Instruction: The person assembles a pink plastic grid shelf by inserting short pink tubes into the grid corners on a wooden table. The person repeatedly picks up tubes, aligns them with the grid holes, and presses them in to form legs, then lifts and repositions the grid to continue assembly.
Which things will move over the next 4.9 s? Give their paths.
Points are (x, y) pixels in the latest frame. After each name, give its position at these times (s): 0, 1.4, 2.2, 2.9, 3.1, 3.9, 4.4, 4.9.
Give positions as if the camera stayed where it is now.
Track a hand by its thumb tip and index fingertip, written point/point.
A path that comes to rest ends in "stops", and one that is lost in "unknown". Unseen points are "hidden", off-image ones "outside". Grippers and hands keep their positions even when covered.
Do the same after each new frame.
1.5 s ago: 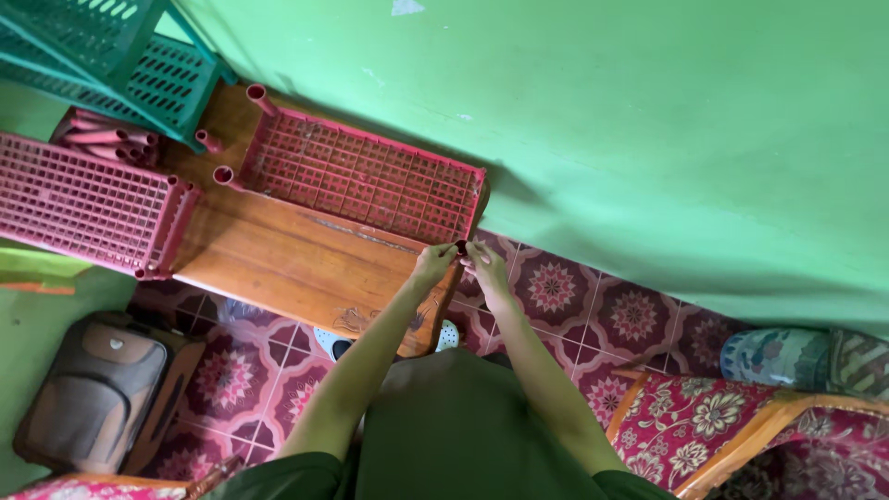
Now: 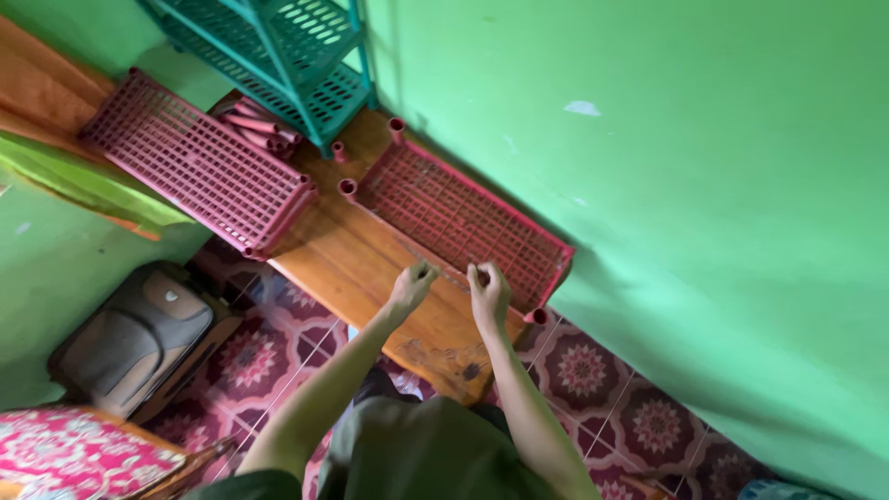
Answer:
short pink plastic leg: (339, 151) hidden (396, 180) (501, 266) (537, 274) (575, 245) stops
left hand: (437, 269)/(432, 275) (343, 154)/(348, 136) (389, 178)/(394, 175) (494, 261)/(495, 254) (529, 269)/(532, 264) (566, 243)/(567, 240) stops
right hand: (472, 267)/(478, 275) (368, 164)/(371, 168) (392, 189)/(411, 170) (509, 270)/(512, 256) (544, 277)/(541, 270) (585, 245)/(574, 243) stops

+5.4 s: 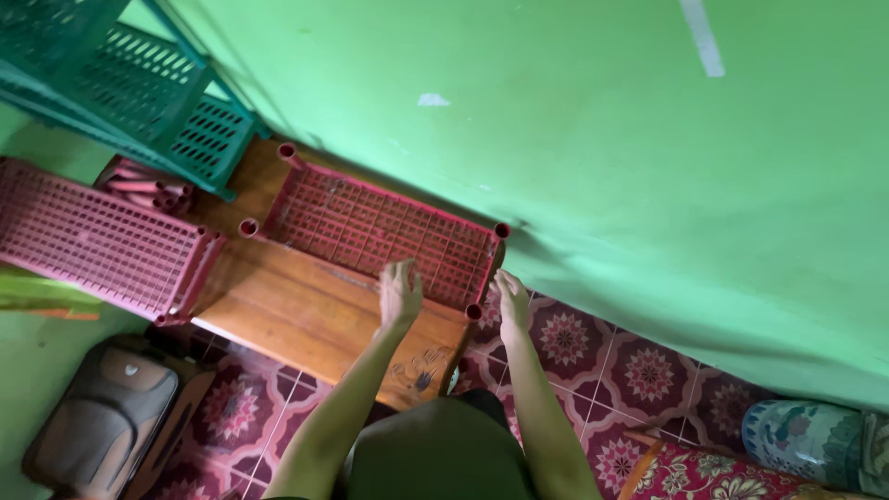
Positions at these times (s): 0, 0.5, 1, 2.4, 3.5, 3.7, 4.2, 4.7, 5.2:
pink plastic grid shelf: (379, 237) (382, 223) (372, 253) (316, 265) (326, 261) (342, 251) (357, 237) stops
short pink plastic leg: (474, 311) (469, 299) (462, 335) (446, 304) (458, 259) (473, 246) hidden hidden hidden
short pink plastic leg: (501, 232) (506, 216) (492, 258) (418, 292) hidden hidden hidden hidden (444, 299)
short pink plastic leg: (289, 153) (295, 146) (294, 164) (251, 200) hidden hidden hidden hidden hidden
left hand: (419, 279)/(417, 263) (381, 295)/(386, 272) (357, 302)/(366, 288) (284, 257)/(285, 240) (309, 262)/(288, 225) (321, 285)/(308, 245) (328, 286)/(334, 255) (324, 289)/(326, 252) (249, 264)/(228, 233)
right hand: (501, 275)/(502, 274) (458, 296)/(463, 296) (403, 325)/(410, 309) (357, 290)/(368, 274) (377, 250)/(392, 236) (390, 237)/(406, 225) (406, 227)/(417, 208) (371, 297)/(376, 271) (328, 284)/(329, 260)

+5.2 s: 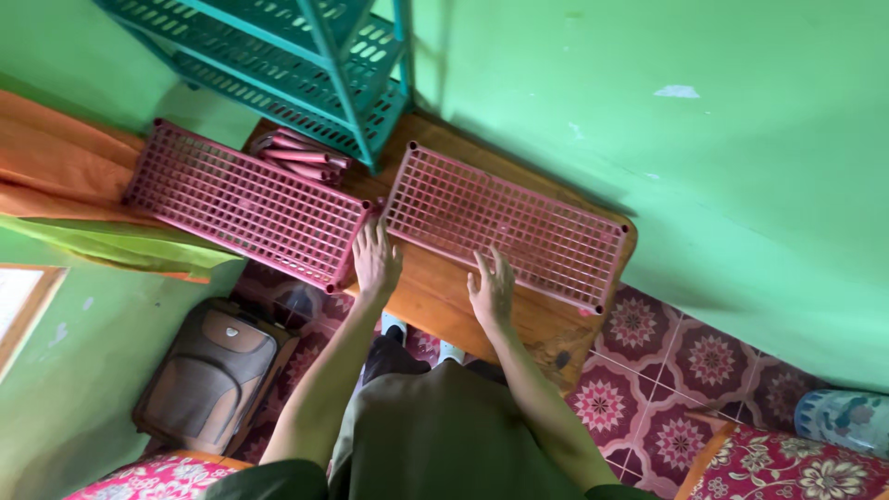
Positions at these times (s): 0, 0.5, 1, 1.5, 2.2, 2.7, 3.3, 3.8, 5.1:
pink plastic grid shelf: (503, 229) (496, 219) (497, 217) (497, 203) (501, 201) (513, 197) (509, 211) (512, 216) (515, 218)
short pink plastic leg: hidden hidden hidden hidden hidden hidden (395, 239) (392, 220) hidden
left hand: (395, 249)/(381, 217) (380, 218)/(381, 187) (377, 209)/(382, 192) (378, 204)/(381, 192) (392, 207)/(392, 183) (404, 231)/(395, 204) (406, 242)/(398, 234) (399, 223)/(390, 216) (392, 197)/(396, 203)
right hand: (471, 275)/(478, 251) (399, 243)/(398, 213) (408, 223)/(398, 192) (408, 220)/(405, 191) (410, 212)/(404, 188) (421, 212)/(415, 186) (415, 223)/(409, 200) (417, 230)/(412, 208) (549, 277)/(542, 276)

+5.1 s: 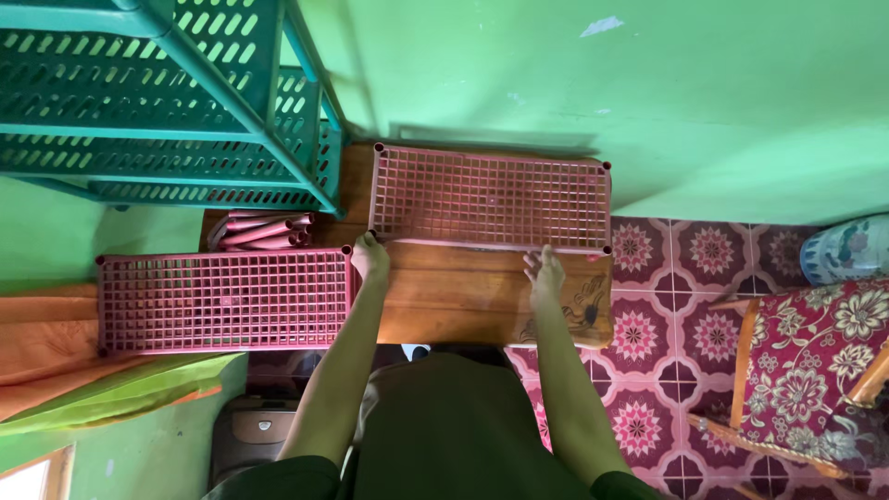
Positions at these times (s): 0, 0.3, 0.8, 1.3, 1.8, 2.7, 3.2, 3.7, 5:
long pink plastic tube: hidden hidden hidden hidden (263, 230) (277, 217) (360, 229) (391, 202) (382, 128)
left hand: (369, 232)/(374, 235) (381, 225)/(372, 232) (400, 249)/(402, 251) (353, 266)/(349, 275) (255, 244)/(243, 227) (250, 235)/(238, 218) (346, 258)/(340, 243) (387, 223)/(379, 209) (384, 143)/(377, 131)
right hand: (547, 242)/(539, 244) (539, 237)/(533, 240) (514, 255)/(513, 256) (403, 256)/(408, 262) (297, 228)/(298, 222) (321, 202)/(326, 201) (362, 222)/(363, 212) (382, 208)/(384, 196) (367, 120)/(372, 119)

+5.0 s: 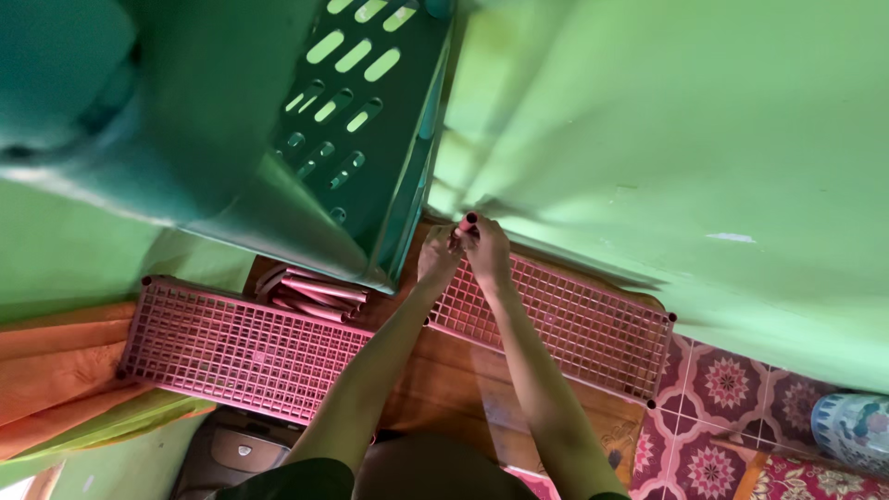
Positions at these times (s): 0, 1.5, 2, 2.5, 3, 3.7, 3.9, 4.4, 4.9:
long pink plastic tube: hidden hidden hidden (317, 307) (327, 327) (483, 447) (531, 459) (616, 441) (723, 406)
left hand: (460, 241)/(457, 227) (416, 312)/(404, 320) (335, 327)/(326, 309) (321, 315)/(318, 290) (327, 319)/(324, 304) (481, 437)/(470, 422) (517, 448)/(510, 447) (566, 416)/(565, 402) (650, 380)/(656, 370)
right hand: (456, 227)/(461, 227) (434, 303)/(441, 306) (363, 317)/(365, 309) (339, 304)/(348, 298) (358, 313)/(365, 306) (498, 409)/(498, 394) (538, 427)/(539, 415) (629, 417)/(634, 409) (706, 394)/(717, 390)

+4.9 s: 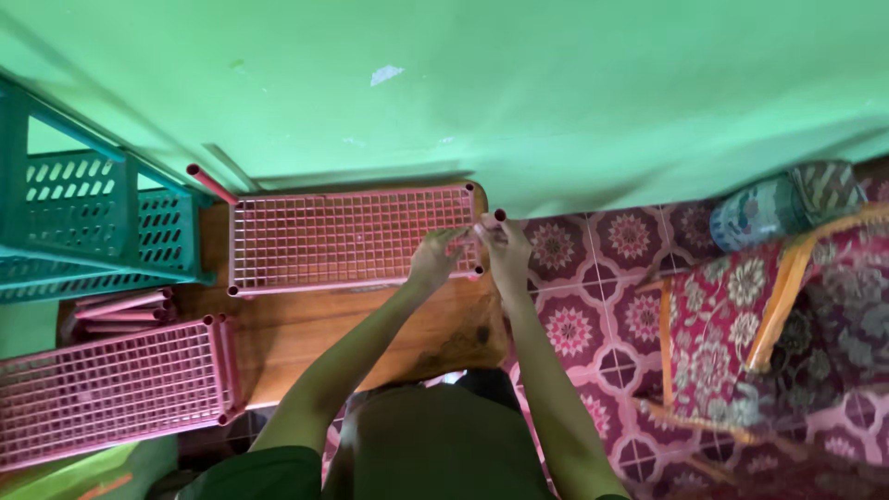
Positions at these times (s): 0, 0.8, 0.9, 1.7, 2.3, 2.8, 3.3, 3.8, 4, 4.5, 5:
long pink plastic tube: (479, 228) (488, 175) (487, 172) (488, 183) (485, 182) (477, 159) stops
left hand: (462, 248)/(464, 237) (481, 205)/(474, 187) (483, 203)/(475, 188) (485, 202)/(479, 195) (486, 206)/(475, 193) (444, 272)/(443, 284) (345, 375)/(343, 379) (267, 411)/(262, 412) (242, 398)/(240, 399) (169, 353)/(158, 346) (172, 310)/(165, 293)
right hand: (478, 228)/(489, 221) (486, 178)/(485, 170) (486, 176)/(485, 169) (489, 183)/(495, 173) (484, 185)/(486, 173) (470, 261)/(476, 271) (370, 345)/(383, 342) (290, 372)/(290, 369) (269, 364)/(271, 362) (204, 329)/(207, 323) (196, 296)/(204, 289)

